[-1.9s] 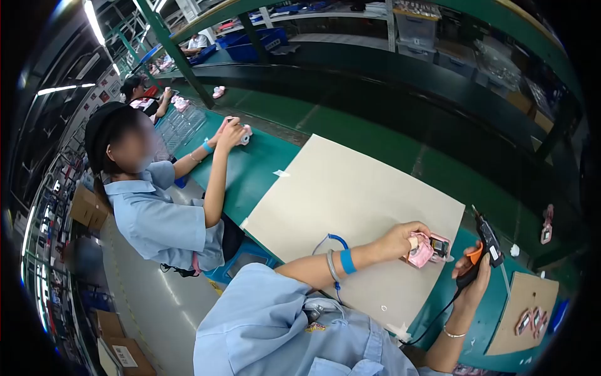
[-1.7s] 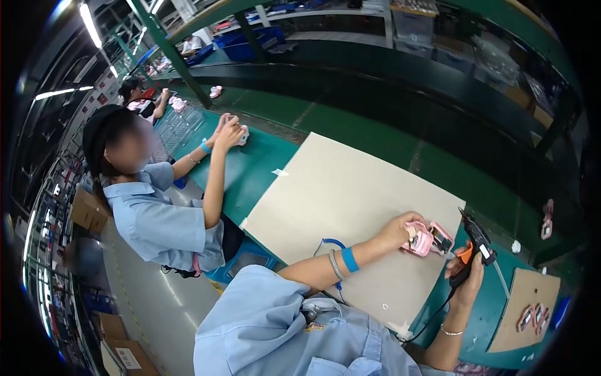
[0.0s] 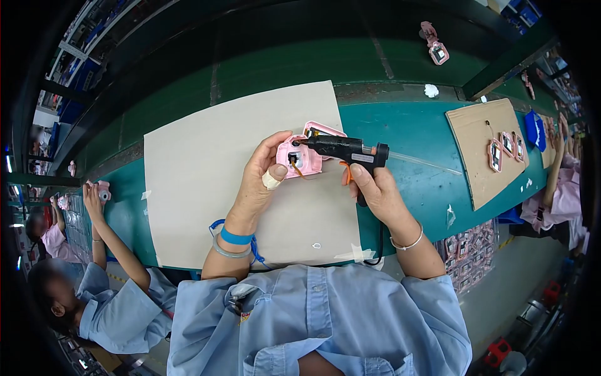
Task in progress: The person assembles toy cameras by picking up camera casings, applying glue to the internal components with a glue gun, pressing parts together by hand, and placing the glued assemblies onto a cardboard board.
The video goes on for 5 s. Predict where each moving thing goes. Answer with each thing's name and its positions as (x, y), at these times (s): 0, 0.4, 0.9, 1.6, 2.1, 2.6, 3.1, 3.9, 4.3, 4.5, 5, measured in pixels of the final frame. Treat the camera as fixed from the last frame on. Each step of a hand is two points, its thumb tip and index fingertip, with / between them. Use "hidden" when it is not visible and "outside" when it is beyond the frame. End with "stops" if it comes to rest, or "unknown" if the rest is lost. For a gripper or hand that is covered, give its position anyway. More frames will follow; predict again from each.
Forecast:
black hot glue gun: (346, 150) (344, 150) (343, 152) (340, 156) (349, 144) (361, 144) (378, 142) (414, 135) (418, 134) (423, 133) (423, 136)
pink toy camera casing: (305, 153) (304, 152) (305, 151) (308, 148) (282, 159) (169, 172) (161, 168) stops
pink toy camera casing: (434, 43) (434, 43) (434, 43) (434, 43) (434, 43) (434, 43) (434, 43) (406, 54) (409, 66) (429, 90) (394, 206)
left hand: (289, 167)/(288, 133) (288, 167)/(287, 133) (288, 166)/(287, 133) (293, 162)/(290, 134) (256, 152)/(266, 140) (149, 176)/(153, 161) (144, 135)/(144, 125) (367, 32)/(367, 30) (347, 35)/(351, 33) (329, 50)/(331, 49) (307, 159)/(308, 150)
right hand: (353, 166)/(346, 175) (352, 165)/(347, 178) (351, 167)/(346, 181) (350, 169)/(346, 182) (367, 156)/(349, 157) (372, 153)/(351, 161) (389, 155)/(369, 151) (422, 149)/(397, 153) (425, 145)/(399, 148) (429, 145)/(404, 149) (427, 148)/(402, 154)

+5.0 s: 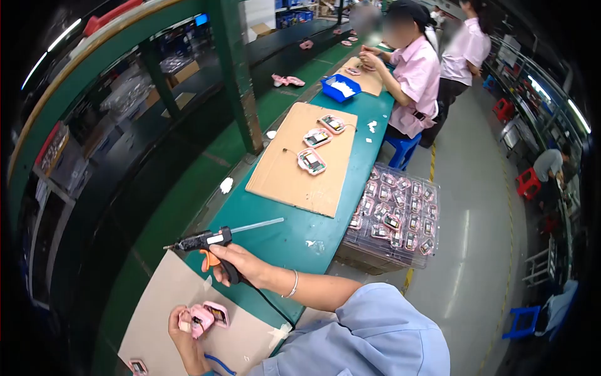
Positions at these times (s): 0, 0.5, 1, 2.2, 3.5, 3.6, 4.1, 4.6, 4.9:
black hot glue gun: (205, 242) (194, 279) (193, 292) (196, 291) (195, 292) (196, 292) (199, 292) (199, 295) (191, 283)
pink toy camera casing: (204, 318) (186, 305) (187, 311) (189, 311) (190, 310) (190, 310) (192, 309) (188, 312) (152, 343)
left hand: (185, 313)/(183, 307) (179, 318)/(169, 301) (174, 323)/(170, 302) (171, 323)/(172, 300) (172, 321)/(172, 300) (172, 321)/(172, 300) (176, 318)/(171, 301) (169, 322)/(163, 310) (137, 356)/(135, 347)
right hand: (213, 247)/(207, 268) (202, 284)/(203, 290) (198, 297)/(206, 306) (204, 298)/(212, 304) (204, 299)/(210, 302) (204, 299)/(210, 301) (208, 301)/(208, 297) (208, 300)/(213, 304) (200, 286)/(202, 292)

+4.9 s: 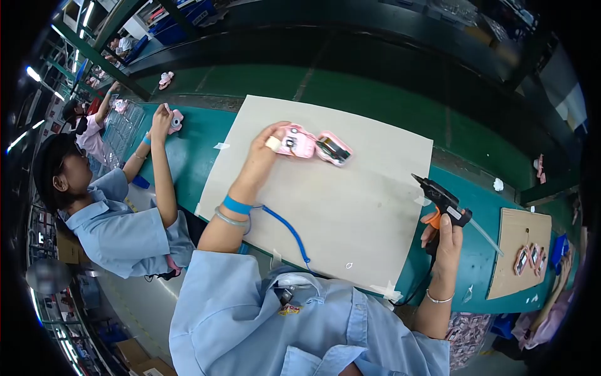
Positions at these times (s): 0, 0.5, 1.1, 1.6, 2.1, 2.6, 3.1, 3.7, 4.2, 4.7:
black hot glue gun: (441, 200) (459, 199) (501, 224) (504, 264) (497, 260) (498, 261) (503, 264) (498, 260) (430, 192) (417, 196)
pink toy camera casing: (311, 145) (190, 119) stops
pink toy camera casing: (540, 168) (540, 168) (540, 168) (540, 168) (527, 154) (532, 164) (517, 173) (400, 211) (390, 184) (388, 180)
left hand: (283, 130)/(291, 124) (237, 107)/(244, 99) (468, 126)/(471, 128) (529, 141)/(526, 130) (524, 148)/(520, 150) (522, 151)/(525, 150) (494, 138)/(497, 137) (383, 181)/(388, 176) (375, 175)/(384, 161) (367, 155)/(386, 157)
right hand: (445, 214)/(432, 213) (460, 212)/(447, 205) (499, 237)/(484, 227) (501, 273)/(490, 263) (497, 269)/(488, 258) (496, 270)/(487, 261) (500, 272)/(490, 263) (493, 267)/(482, 260) (432, 206)/(415, 210) (414, 210)/(409, 204)

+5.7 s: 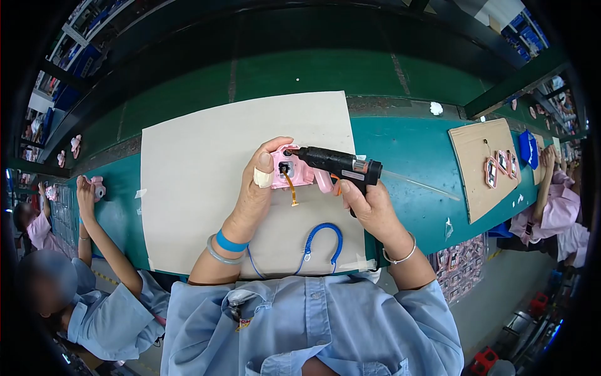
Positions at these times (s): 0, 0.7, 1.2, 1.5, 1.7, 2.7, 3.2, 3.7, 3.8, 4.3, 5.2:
black hot glue gun: (341, 165) (340, 166) (340, 167) (340, 169) (339, 168) (373, 148) (386, 147) (398, 146) (408, 142) (436, 138) (421, 130)
pink toy camera casing: hidden hidden (299, 171) (299, 172) (299, 172) (247, 156) hidden hidden hidden (87, 174) (87, 174)
right hand: (339, 187)/(337, 181) (339, 186)/(338, 181) (341, 187)/(340, 183) (340, 188)/(339, 186) (340, 188)/(340, 185) (383, 161)/(364, 169) unknown

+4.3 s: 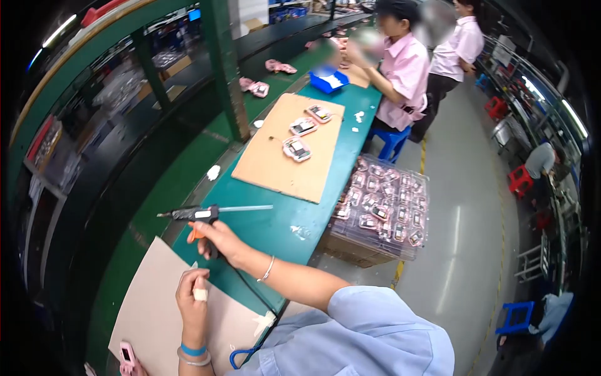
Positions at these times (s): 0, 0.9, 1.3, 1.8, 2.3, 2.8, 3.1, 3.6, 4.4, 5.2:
black hot glue gun: (193, 215) (192, 217) (192, 218) (190, 219) (204, 201) (197, 210) (194, 215) (201, 211) (271, 191) (269, 190)
pink toy camera casing: (254, 87) (254, 87) (254, 87) (254, 87) (254, 87) (254, 87) (254, 87) (254, 87) (254, 87) (215, 130)
left hand: (202, 281)/(206, 276) (218, 281)/(222, 276) (212, 284)/(216, 278) (216, 283)/(220, 280) (220, 278)/(223, 276) (215, 282)/(218, 277) (213, 282)/(220, 278) (199, 278)/(204, 273) (196, 112)/(188, 109) (203, 121)/(205, 119)
right hand: (198, 224)/(191, 230) (198, 220)/(193, 223) (198, 222)/(194, 223) (196, 223)/(193, 224) (213, 209)/(211, 212) (202, 216)/(202, 218) (196, 223)/(195, 226) (205, 219)/(202, 226) (274, 201)/(265, 208) (272, 198)/(265, 206)

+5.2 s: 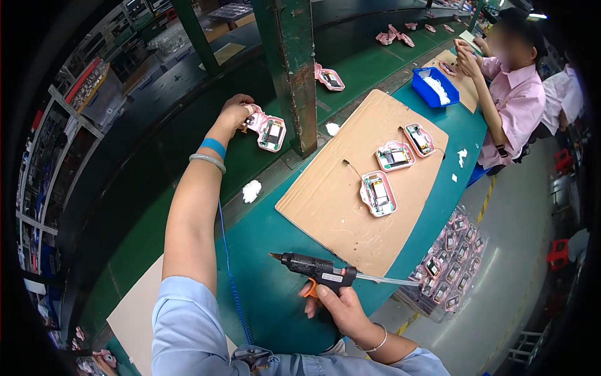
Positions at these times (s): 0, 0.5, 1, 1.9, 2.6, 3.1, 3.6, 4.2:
black hot glue gun: (317, 270) (319, 270) (319, 275) (172, 335) (166, 325) (168, 323) stops
pink toy camera casing: (264, 128) (252, 137) (181, 171) (154, 338) (153, 333) (154, 333) hidden hidden
left hand: (250, 109)/(254, 105) (239, 119)/(245, 113) (171, 149)/(176, 135) (141, 332)/(148, 315) stops
right hand: (318, 288)/(305, 289) (318, 289)/(305, 292) (321, 290)/(303, 296) (180, 346)/(181, 339) (171, 336)/(180, 338) (174, 335)/(182, 335) stops

